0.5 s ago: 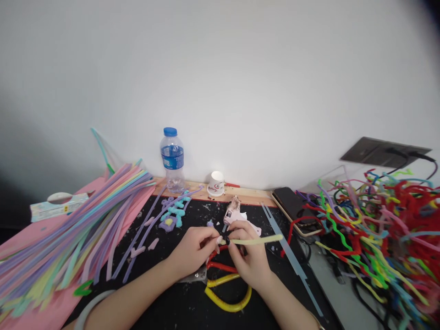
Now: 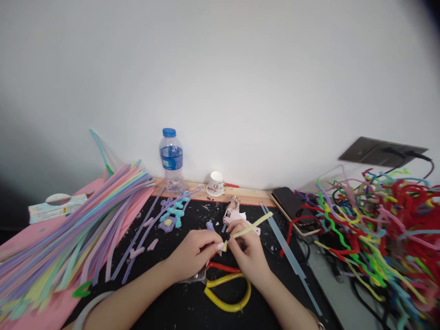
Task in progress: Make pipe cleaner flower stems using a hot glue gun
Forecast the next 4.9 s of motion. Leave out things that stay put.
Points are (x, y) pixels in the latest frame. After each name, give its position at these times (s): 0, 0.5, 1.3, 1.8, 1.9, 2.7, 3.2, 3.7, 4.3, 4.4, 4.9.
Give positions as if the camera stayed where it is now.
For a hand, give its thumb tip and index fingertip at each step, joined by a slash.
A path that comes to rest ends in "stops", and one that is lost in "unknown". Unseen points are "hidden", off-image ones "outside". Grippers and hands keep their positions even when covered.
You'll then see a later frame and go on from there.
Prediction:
pale yellow pipe cleaner: (247, 229) (247, 235) (250, 230) (254, 245) (253, 253) (247, 268) (248, 263) (247, 265) (252, 258) (253, 249) (249, 230)
left hand: (221, 243)/(221, 255) (224, 253)/(219, 258) (220, 238)/(219, 250) (219, 231)/(215, 248) (219, 232)/(215, 250) (220, 233)/(213, 249) (221, 234)/(214, 250) (219, 231)/(216, 244) (220, 234)/(219, 245) (220, 236)/(220, 248) (221, 241)/(220, 253)
right hand: (230, 236)/(231, 245) (229, 239)/(230, 250) (231, 235)/(231, 243) (233, 236)/(226, 238) (232, 237)/(223, 240) (225, 246)/(216, 245) (226, 246)/(220, 251) (226, 244)/(221, 247) (229, 241)/(229, 248) (231, 238)/(231, 247) (227, 234)/(229, 240)

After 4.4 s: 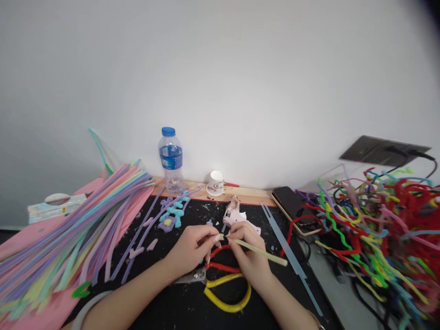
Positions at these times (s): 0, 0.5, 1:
pale yellow pipe cleaner: (254, 249) (249, 230) (248, 234)
left hand: (220, 236)/(220, 247) (221, 241)/(220, 253) (222, 247)/(220, 254)

